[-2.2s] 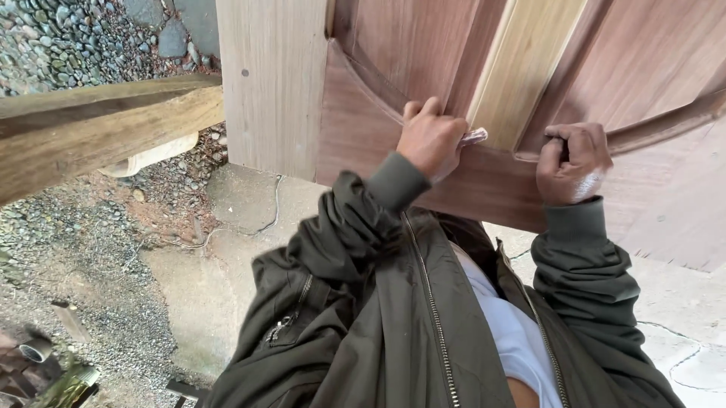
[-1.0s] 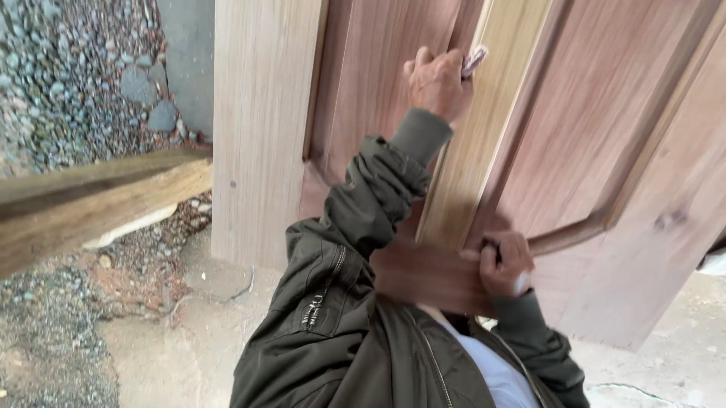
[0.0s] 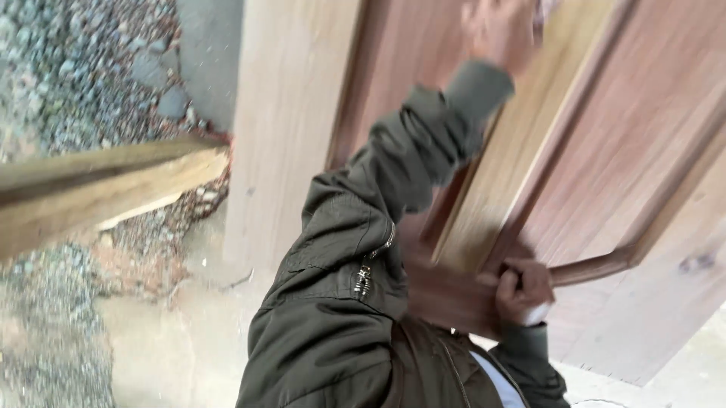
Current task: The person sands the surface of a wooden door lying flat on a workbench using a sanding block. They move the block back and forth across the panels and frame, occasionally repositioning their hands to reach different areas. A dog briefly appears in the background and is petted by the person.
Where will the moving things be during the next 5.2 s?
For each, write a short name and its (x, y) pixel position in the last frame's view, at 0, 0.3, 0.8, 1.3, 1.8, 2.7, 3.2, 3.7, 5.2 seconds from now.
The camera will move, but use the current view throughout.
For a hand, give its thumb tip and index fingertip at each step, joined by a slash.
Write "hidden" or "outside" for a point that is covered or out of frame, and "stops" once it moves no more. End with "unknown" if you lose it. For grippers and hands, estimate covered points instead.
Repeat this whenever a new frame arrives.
folded piece of sandpaper: (543, 14) (459, 223) (372, 185) (309, 305) (332, 301) (336, 270) (350, 321) (456, 262) (456, 254)
left hand: (543, 8)/outside (448, 226)/(442, 231) (382, 192)/(360, 187) (321, 304)/(321, 308) (339, 305)/(335, 302) (337, 269)/(343, 258) (371, 290)/(381, 279) (294, 180)/(278, 157) (288, 184)/(253, 140)
right hand: (512, 268)/(510, 264) (515, 275)/(504, 266) (516, 280)/(505, 274) (400, 281)/(422, 255) (362, 333)/(368, 320) (375, 300)/(393, 289) (341, 354)/(346, 357) (421, 266)/(434, 255) (436, 241)/(449, 221)

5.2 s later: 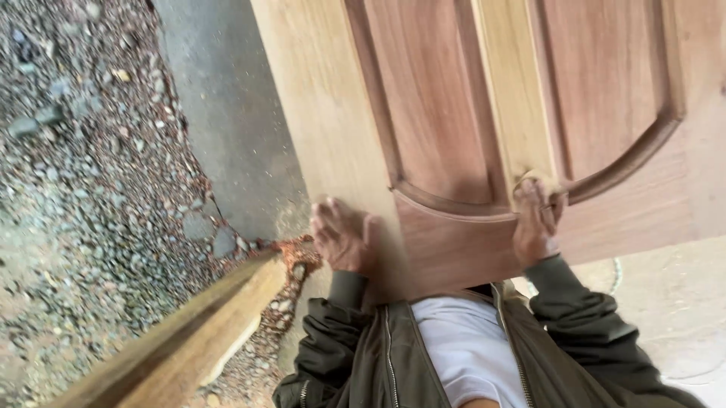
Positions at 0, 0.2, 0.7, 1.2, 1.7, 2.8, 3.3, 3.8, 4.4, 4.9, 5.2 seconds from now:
folded piece of sandpaper: (538, 186) (524, 97) (526, 197) (500, 91) (517, 177) outside (490, 49) outside outside outside outside
left hand: (370, 216)/(330, 196) (379, 217)/(350, 177) (372, 147)/(370, 100) (359, 85)/(365, 56) (329, 45)/(345, 11) outside outside outside outside outside outside
right hand: (514, 187)/(514, 165) (512, 117)/(522, 92) (511, 203)/(520, 184) (476, 103)/(492, 84) (498, 185)/(510, 172) outside (482, 57)/(499, 33) outside (463, 10)/outside outside outside

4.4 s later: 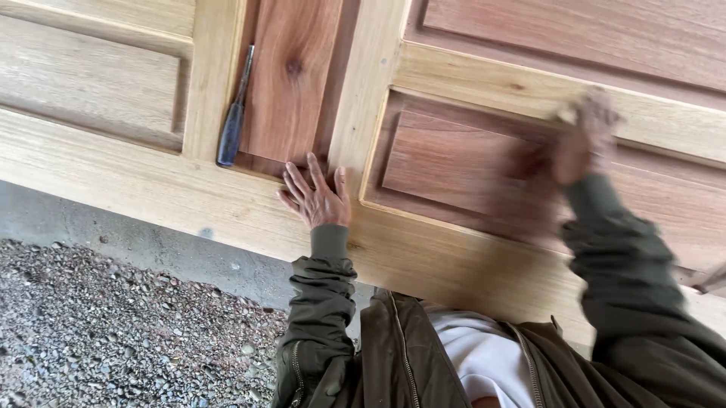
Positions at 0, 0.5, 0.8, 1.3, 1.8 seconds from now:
folded piece of sandpaper: (579, 111) (587, 105) (500, 75) (633, 124) (642, 118)
right hand: (564, 136)/(561, 109) (588, 116)/(593, 97) (517, 78)/(520, 61) (634, 129)/(631, 113) (648, 120)/(674, 115)

